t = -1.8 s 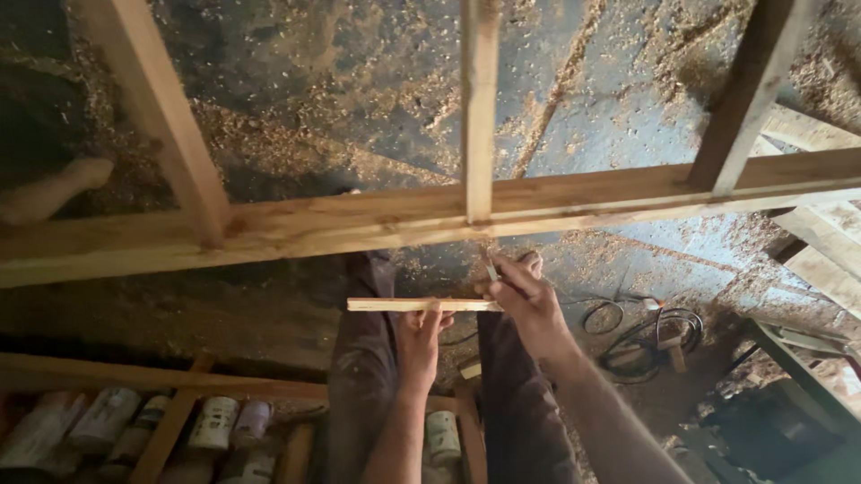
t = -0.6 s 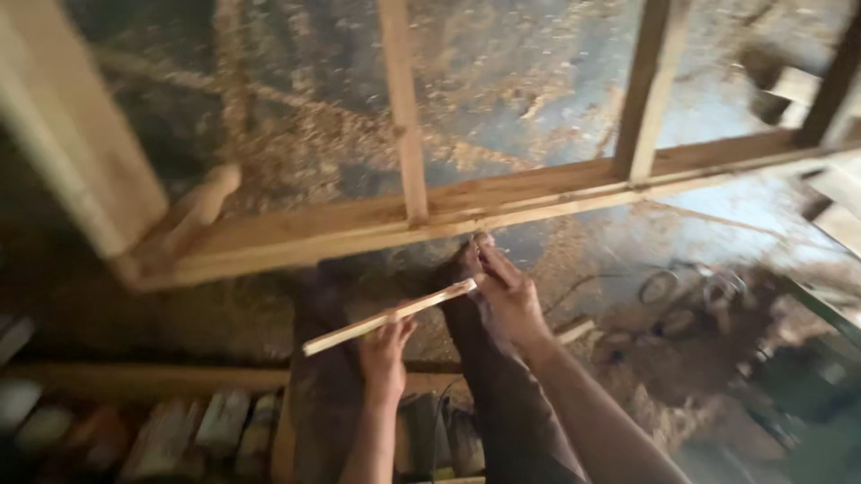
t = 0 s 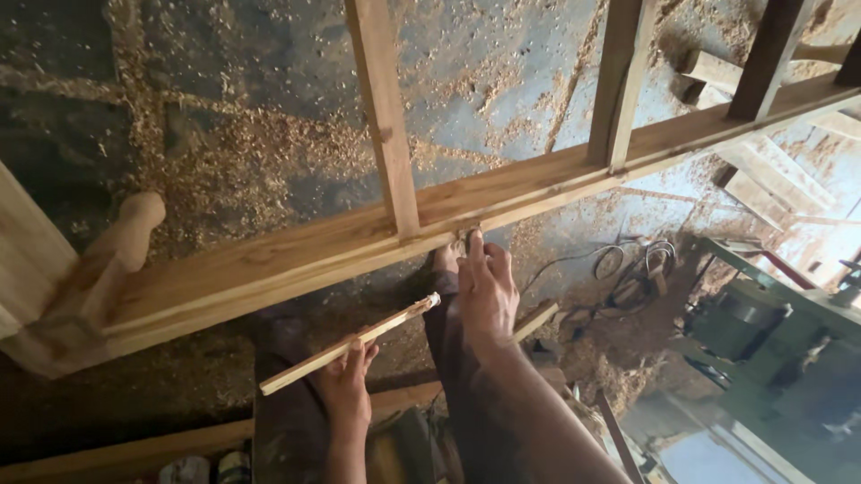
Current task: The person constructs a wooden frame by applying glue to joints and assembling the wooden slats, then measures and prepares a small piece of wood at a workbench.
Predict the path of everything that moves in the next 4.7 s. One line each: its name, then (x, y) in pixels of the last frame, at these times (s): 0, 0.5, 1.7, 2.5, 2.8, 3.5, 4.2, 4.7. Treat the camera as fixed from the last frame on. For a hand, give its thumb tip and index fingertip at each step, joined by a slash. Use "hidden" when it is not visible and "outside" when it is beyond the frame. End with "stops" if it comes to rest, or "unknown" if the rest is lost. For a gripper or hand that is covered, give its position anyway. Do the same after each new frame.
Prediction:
thin wooden stick with glue on its tip: (351, 344) (350, 349) (320, 351) (285, 357) (285, 350) (277, 351) (246, 350) (240, 341)
small white scraper blade: (471, 242) (475, 253) (308, 344) outside (92, 261) outside (43, 312) outside
left hand: (355, 346)/(355, 337) (356, 347)/(357, 339) (334, 340)/(343, 328) (285, 355)/(295, 341) (281, 354)/(290, 340) (272, 356)/(284, 339) (243, 352)/(256, 334) (243, 338)/(261, 327)
right hand: (464, 265)/(475, 235) (464, 258)/(473, 230) (313, 361)/(297, 335) (36, 254)/outside (104, 270)/(99, 257) outside (46, 336)/(66, 311) outside

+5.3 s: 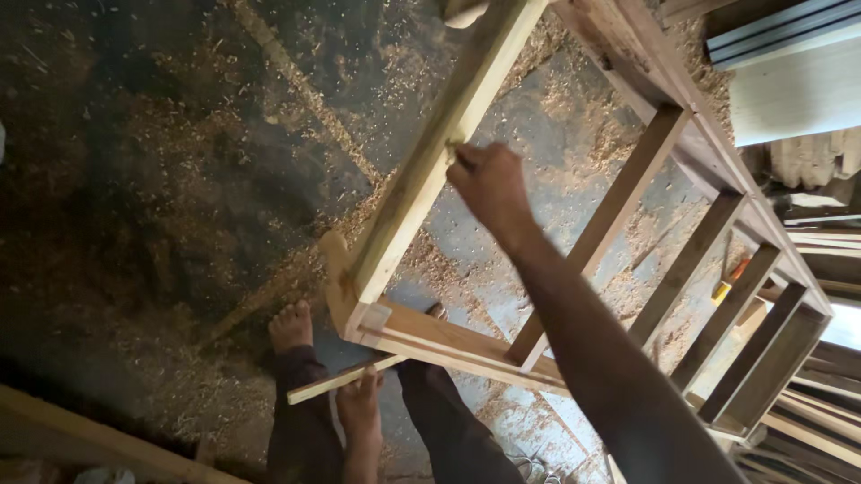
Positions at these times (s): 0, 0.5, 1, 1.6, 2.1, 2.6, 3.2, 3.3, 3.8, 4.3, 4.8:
thin wooden stick with glue on its tip: (355, 375) (347, 369) (335, 371) (333, 372) (332, 368) (334, 372) (362, 384) (371, 383) (396, 456) outside outside
small white scraper blade: (461, 157) (461, 154) (551, 2) outside (531, 30) (452, 301) (454, 379) (468, 381) (563, 437) outside outside
left hand: (369, 367)/(373, 369) (364, 365)/(368, 365) (364, 358)/(359, 354) (369, 354)/(364, 347) (369, 354)/(367, 346) (364, 357)/(361, 352) (376, 372)/(365, 364) (384, 378)/(373, 370) (395, 467)/(388, 455) outside outside
right hand: (456, 164)/(451, 151) (455, 172)/(453, 157) (547, 27)/outside (547, 12)/outside (516, 29)/(512, 37) (463, 302)/(445, 295) (463, 390)/(450, 373) (475, 395)/(462, 378) (575, 466)/(554, 437) outside outside

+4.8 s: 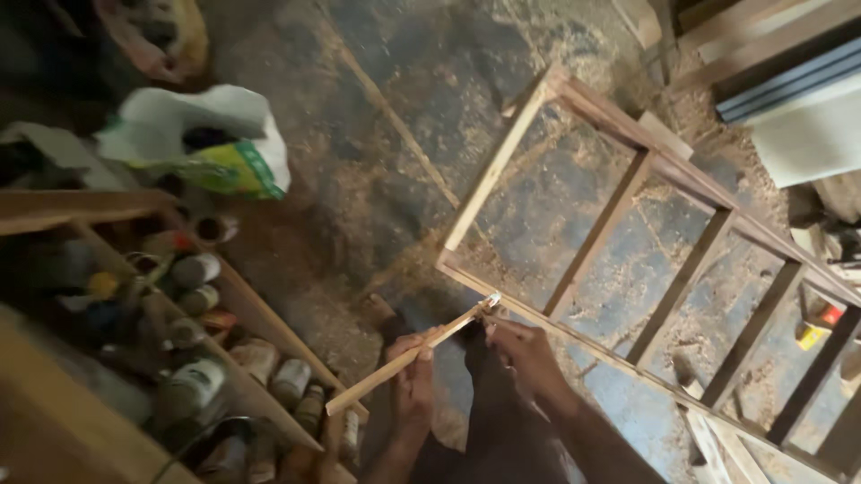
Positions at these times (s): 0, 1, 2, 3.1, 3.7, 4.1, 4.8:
thin wooden stick with glue on its tip: (414, 352) (280, 48) outside (734, 189) (693, 138) (648, 106) (638, 67)
small white scraper blade: (490, 327) (541, 203) (566, 139) (591, 55) (604, 5) (564, 111) (544, 90)
left hand: (425, 352)/(421, 342) (280, 44)/(281, 37) outside (735, 190)/(724, 186) (691, 136)/(684, 134) (648, 95)/(641, 95) (648, 69)/(637, 72)
right hand: (493, 333)/(481, 328) (546, 200)/(524, 197) (560, 141)/(559, 139) (607, 32)/(594, 40) outside/(593, 0) (562, 112)/(560, 112) (558, 88)/(552, 92)

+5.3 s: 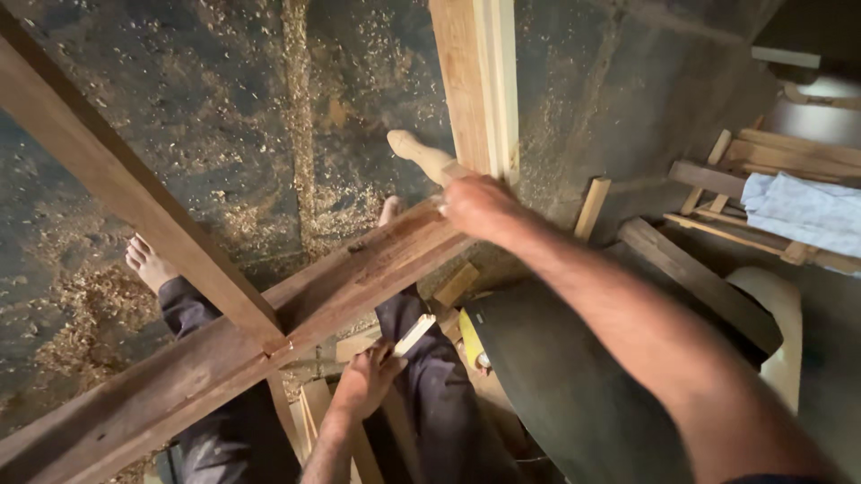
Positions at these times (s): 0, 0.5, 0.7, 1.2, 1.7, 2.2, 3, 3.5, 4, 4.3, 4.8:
thin wooden stick with glue on its tip: (404, 346) (401, 339) (400, 338) (399, 334) (398, 332) stops
small white scraper blade: (444, 203) (459, 170) (451, 170) (442, 163) (461, 161) (477, 226) (472, 250) (484, 246) (480, 185) (486, 182) (506, 184)
left hand: (399, 358)/(390, 343) (400, 354)/(392, 341) (399, 352)/(389, 338) (400, 349)/(390, 337) (398, 347)/(389, 337) stops
right hand: (450, 206)/(452, 206) (461, 166)/(453, 168) (455, 168)/(447, 170) (440, 176)/(427, 163) (448, 179)/(445, 170) (457, 231)/(453, 221) (476, 232)/(455, 221) (491, 231)/(478, 230) (471, 195)/(458, 191) (466, 202)/(457, 184) (478, 183)/(467, 184)

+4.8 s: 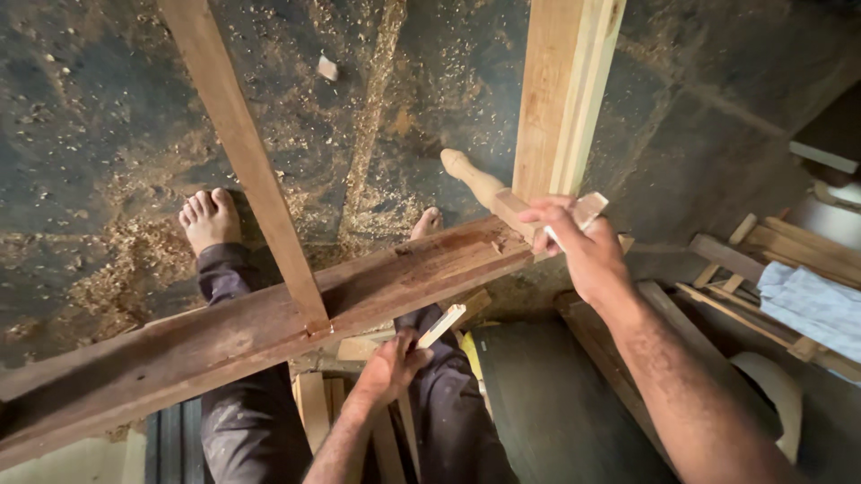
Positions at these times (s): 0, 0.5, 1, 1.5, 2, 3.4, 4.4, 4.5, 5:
thin wooden stick with glue on its tip: (428, 337) (454, 357) (552, 366) outside outside hidden hidden hidden hidden
small white scraper blade: (570, 221) (576, 392) hidden hidden hidden hidden hidden hidden hidden
left hand: (427, 353)/(416, 341) (463, 374)/(451, 362) (561, 396)/(556, 372) outside outside unknown
right hand: (545, 215)/(532, 213) (568, 391)/(564, 384) (660, 444)/(654, 426) outside outside unknown

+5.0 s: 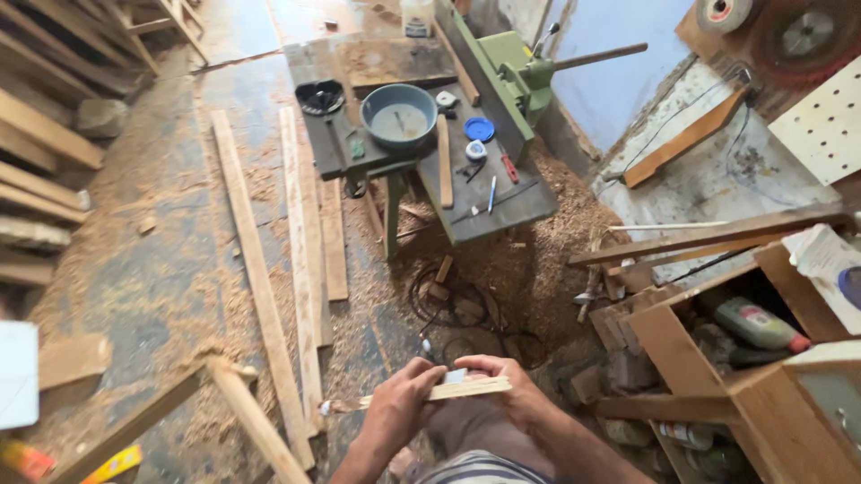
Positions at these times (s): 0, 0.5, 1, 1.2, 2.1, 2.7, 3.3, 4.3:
thin wooden stick with glue on its tip: (420, 395) (396, 262) (422, 196) (449, 189) (477, 193) (449, 188) stops
small white scraper blade: (455, 378) (420, 237) (451, 173) (475, 168) (520, 193) (518, 192) (524, 196) (531, 206)
long metal file: (500, 200) (500, 200) (500, 200) (513, 197) (510, 262) (504, 285) (515, 250) (516, 215)
left hand: (445, 405)/(446, 372) (417, 235)/(410, 221) (447, 165)/(448, 160) (468, 155)/(471, 151) (501, 184)/(511, 178) (478, 172)/(488, 170) (515, 196)/(528, 188) (519, 202)/(532, 204)
right hand: (468, 373)/(456, 363) (490, 205)/(502, 192) (481, 199)/(507, 192) (489, 203)/(516, 206) (506, 260)/(500, 261) (502, 285)/(496, 285) (512, 249)/(518, 257) (525, 208)/(529, 216)

